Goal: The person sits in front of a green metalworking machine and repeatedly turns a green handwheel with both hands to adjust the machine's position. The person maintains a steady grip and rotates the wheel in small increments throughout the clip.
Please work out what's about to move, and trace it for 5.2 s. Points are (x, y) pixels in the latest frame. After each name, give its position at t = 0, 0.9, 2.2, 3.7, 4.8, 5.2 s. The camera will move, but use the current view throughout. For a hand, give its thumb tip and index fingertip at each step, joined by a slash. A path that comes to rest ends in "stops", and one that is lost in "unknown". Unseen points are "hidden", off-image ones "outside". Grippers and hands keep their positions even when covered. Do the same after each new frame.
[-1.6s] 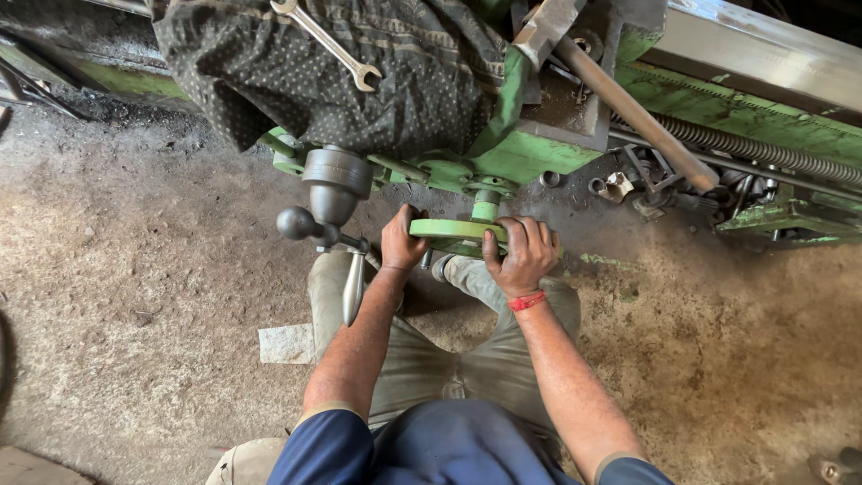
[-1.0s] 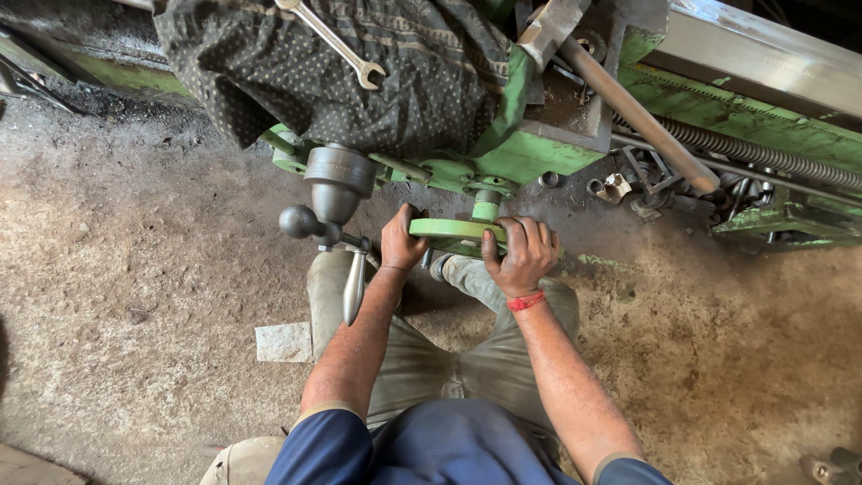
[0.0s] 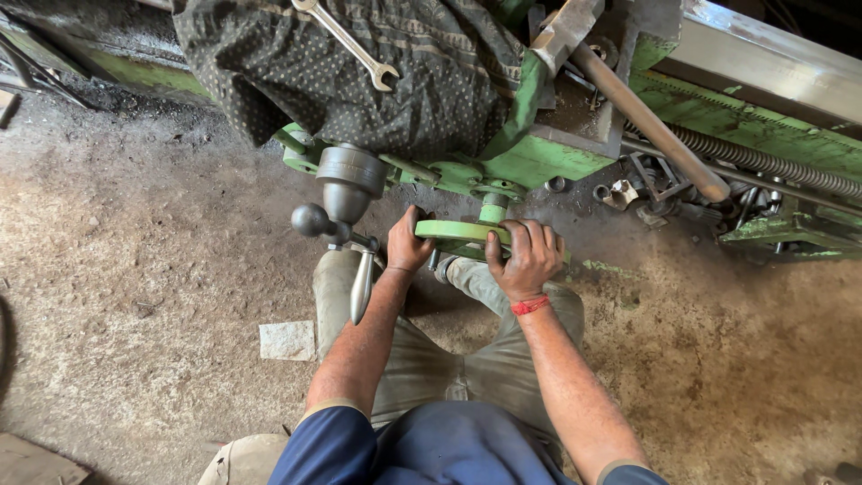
left hand: (434, 225)/(421, 218) (447, 240)/(437, 209) (483, 241)/(446, 199) (480, 242)/(448, 202) (472, 238)/(439, 199) (469, 237)/(433, 196)
right hand: (491, 229)/(503, 226) (490, 230)/(505, 222) (533, 243)/(534, 231) (535, 253)/(547, 244) (529, 251)/(542, 240) (529, 250)/(541, 240)

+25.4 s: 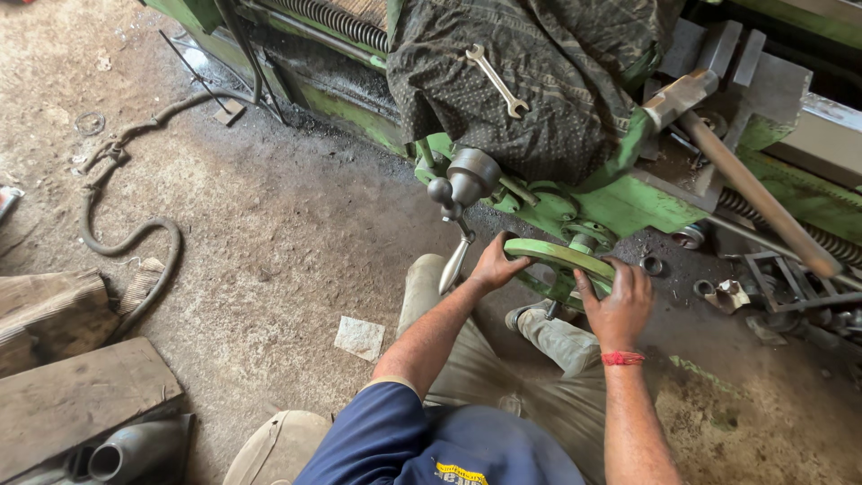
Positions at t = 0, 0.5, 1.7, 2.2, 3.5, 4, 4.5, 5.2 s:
left hand: (528, 261)/(515, 238) (528, 258)/(507, 235) (550, 260)/(545, 240) (547, 260)/(543, 237) stops
right hand: (576, 271)/(605, 261) (572, 273)/(602, 257) (586, 280)/(602, 257) stops

